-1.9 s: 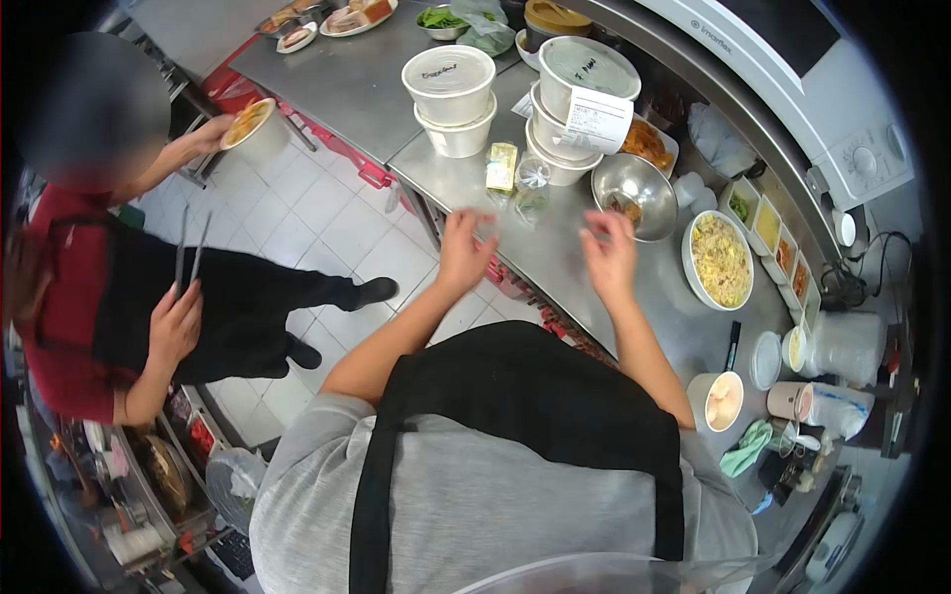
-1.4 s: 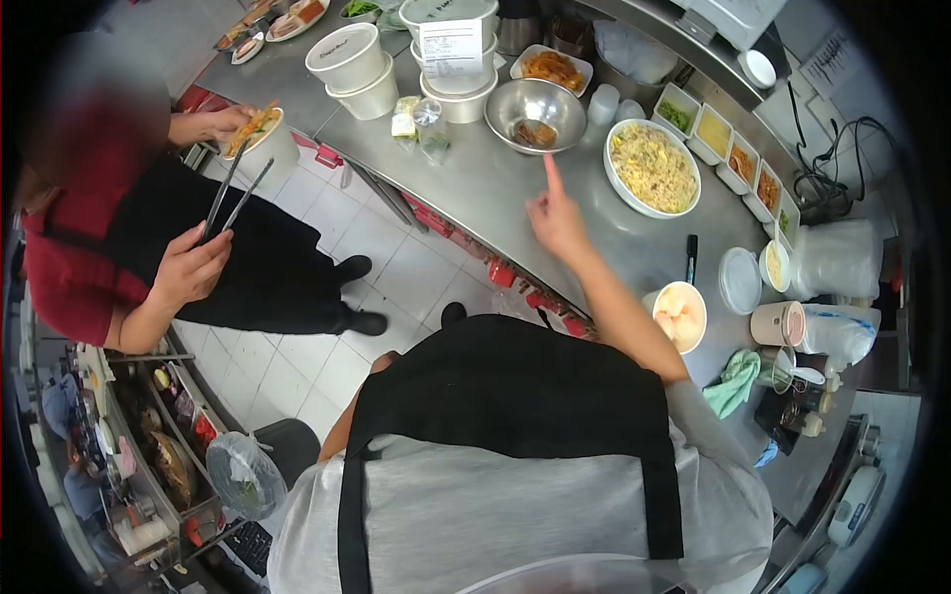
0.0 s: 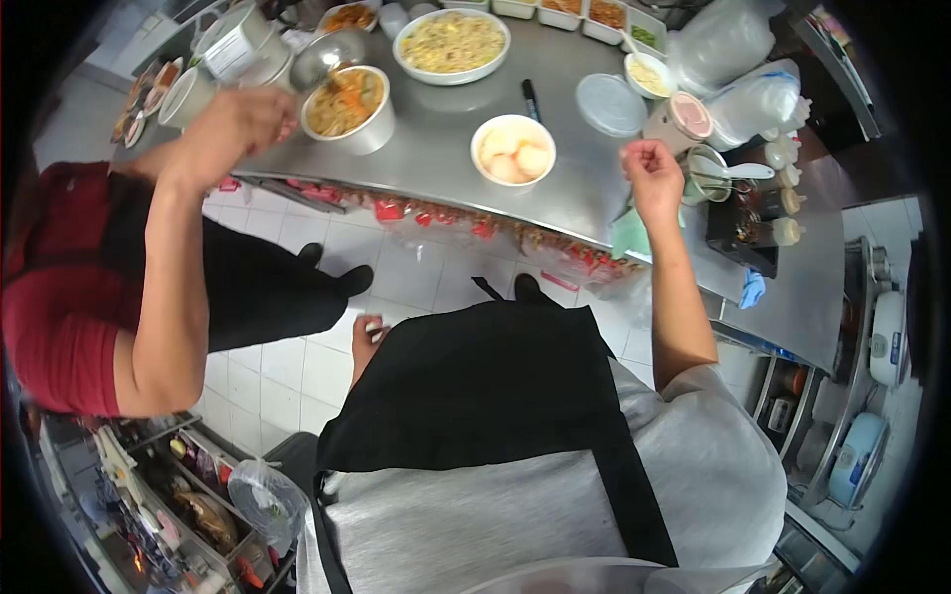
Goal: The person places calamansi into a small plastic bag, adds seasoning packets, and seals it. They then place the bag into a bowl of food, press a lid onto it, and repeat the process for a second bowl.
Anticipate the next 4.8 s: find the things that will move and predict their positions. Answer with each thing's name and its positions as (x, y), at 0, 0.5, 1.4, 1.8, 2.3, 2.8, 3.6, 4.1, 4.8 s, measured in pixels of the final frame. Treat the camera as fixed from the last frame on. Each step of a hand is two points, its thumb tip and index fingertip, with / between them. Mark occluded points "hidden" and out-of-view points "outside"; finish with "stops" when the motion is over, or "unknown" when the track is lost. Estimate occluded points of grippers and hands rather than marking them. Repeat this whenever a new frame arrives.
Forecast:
green cloth: (630, 235) (648, 212) stops
squeeze bottle of brown sauce: hidden hidden (835, 168) (585, 137) (559, 129) (552, 127) (815, 159) hidden hidden
clear round plastic lid: (611, 105) (611, 105) (611, 105) (611, 105) (611, 105) (611, 105) (611, 105) (611, 105) (513, 76)
left hand: (390, 328)/(382, 320) (669, 204)/(666, 183) (524, 190)/(472, 111) (528, 191)/(475, 106) (526, 192)/(485, 102) (528, 190)/(486, 99) (492, 179)/(419, 92) (476, 120)/(458, 84) (464, 86)/(453, 48)
right hand: (622, 158)/(623, 153) (706, 221)/(708, 190) (854, 161)/(831, 124) (586, 163)/(587, 122) (578, 160)/(573, 130) (564, 155)/(566, 118) (809, 153)/(831, 153) (788, 150)/(792, 145) (508, 116)/(501, 104)

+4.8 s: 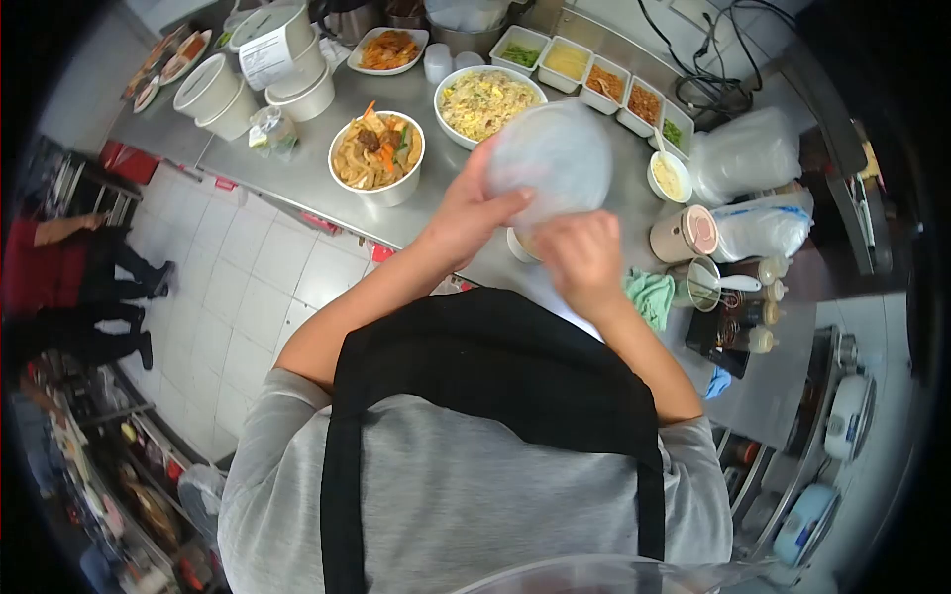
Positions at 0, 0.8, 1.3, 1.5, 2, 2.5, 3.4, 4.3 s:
clear round plastic lid: (548, 163) (520, 192) (577, 219) (602, 234) (625, 253) (621, 251) (611, 257) (624, 218)
left hand: (522, 198)/(516, 145) (489, 217)/(494, 156) (574, 234)/(585, 181) (627, 215)/(636, 186) (669, 215)/(671, 217) (670, 202)/(672, 212) (672, 216)/(664, 222) (611, 104)/(600, 96)
right hand: (553, 236)/(551, 226) (559, 152)/(559, 123) (633, 189)/(643, 168) (661, 214)/(675, 192) (682, 237)/(692, 215) (685, 229)/(693, 218) (676, 248)/(686, 231) (710, 217)/(714, 212)

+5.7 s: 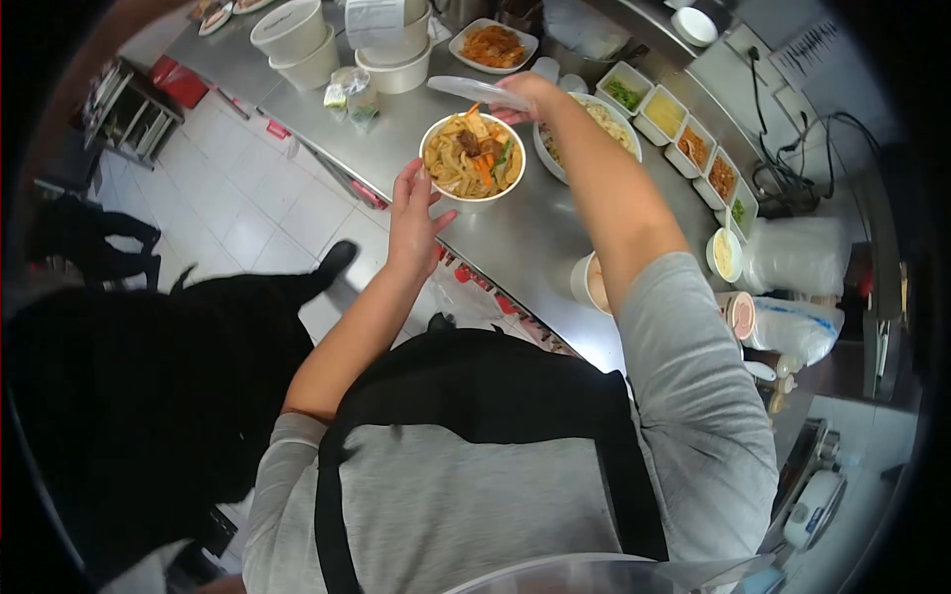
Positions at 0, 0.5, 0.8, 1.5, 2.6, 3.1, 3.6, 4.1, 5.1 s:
large paper bowl of noodles: (473, 157) (480, 175) (484, 173) (495, 166) (496, 167) (489, 166) stops
clear round plastic lid: (478, 92) (474, 153) (481, 161) (494, 161) (496, 163) (489, 163) stops
left hand: (421, 170)/(422, 162) (432, 147)/(428, 151) (442, 167)/(433, 152) (449, 164)/(461, 123) (462, 125)/(466, 121) (475, 122)/(478, 116) (464, 125)/(462, 122) (464, 128)/(464, 126) (442, 151)/(445, 131)
right hand: (491, 97)/(484, 96) (488, 113)/(476, 107) (499, 121)/(485, 114) (524, 132)/(511, 119) (524, 142)/(510, 119) (517, 135)/(500, 119) (516, 131)/(498, 122) (515, 132)/(496, 120) (517, 143)/(489, 121)

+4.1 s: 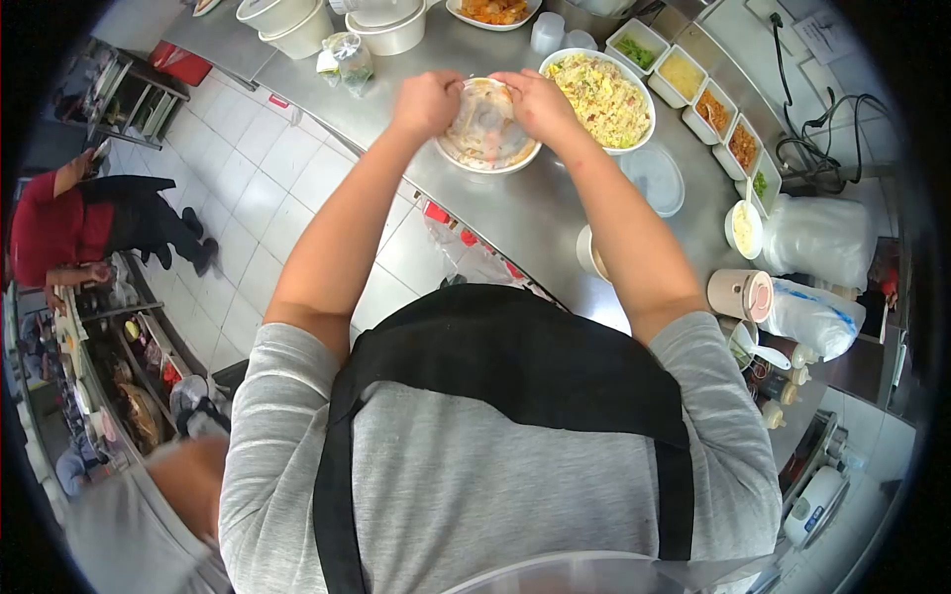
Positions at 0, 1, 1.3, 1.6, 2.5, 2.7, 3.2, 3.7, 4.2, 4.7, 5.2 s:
small paper cup of pale round food: (591, 251) (591, 251) (591, 251) (591, 251) (591, 251) (591, 251) (624, 250) (679, 213) stops
large paper bowl of noodles: (487, 126) (482, 130) (481, 129) (482, 128) (487, 144) (487, 147) (500, 161) (623, 245) (634, 251) stops
clear round plastic lid: (487, 123) (482, 127) (480, 125) (481, 125) (488, 143) (487, 144) (501, 161) (632, 252) (652, 265) stops
left hand: (457, 87)/(458, 84) (432, 111)/(436, 90) (441, 93)/(446, 87) (446, 93)/(451, 90) (461, 91)/(469, 71) (480, 114)/(496, 76) (495, 230)/(547, 160) (619, 313)/(669, 255) (720, 440)/(745, 419) (768, 431)/(756, 422) (753, 377)/(752, 381)
right hand: (513, 89)/(492, 77) (514, 100)/(482, 78) (514, 99)/(483, 78) (517, 96)/(488, 76) (548, 91)/(541, 62) (502, 119)/(522, 79) (572, 273)/(608, 233) (717, 315)/(745, 301) (780, 394)/(788, 392) (762, 506)/(779, 500) (695, 476)/(706, 472)

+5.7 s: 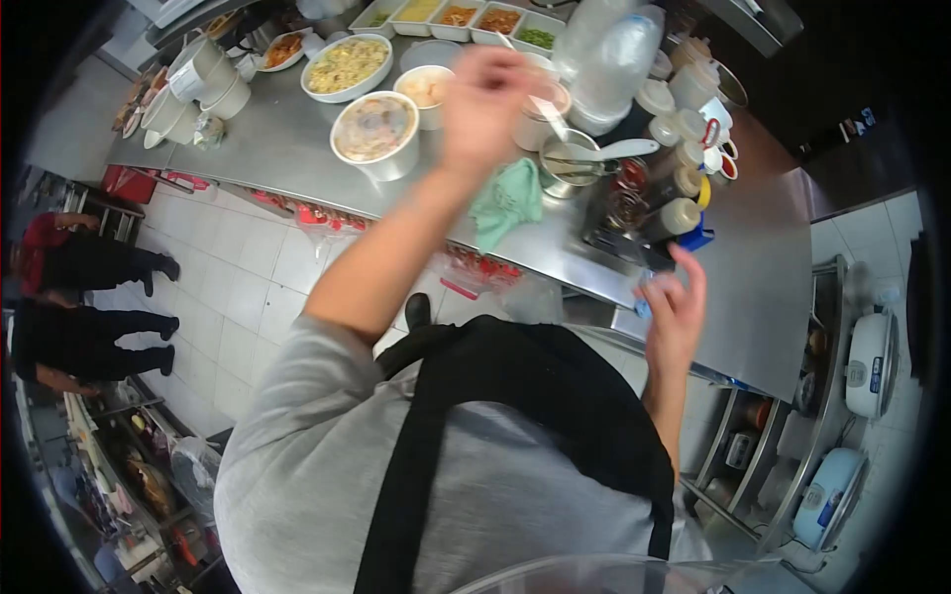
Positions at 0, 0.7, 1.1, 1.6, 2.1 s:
large paper bowl of noodles: (376, 134) (392, 137) (342, 130) (366, 135) (366, 135)
clear round plastic lid: (374, 126) (395, 133) (345, 127) (365, 130) (365, 130)
strip of clear tape: (544, 108) (387, 131) hidden hidden hidden
left hand: (547, 86)/(530, 75) (340, 131)/(343, 123) (329, 144)/(316, 90) (215, 152)/(212, 148) (152, 157)/(157, 159)
right hand: (645, 283)/(670, 251) (432, 133)/(447, 123) (455, 81)/(456, 76) (487, 70)/(490, 64) (469, 78)/(473, 79)

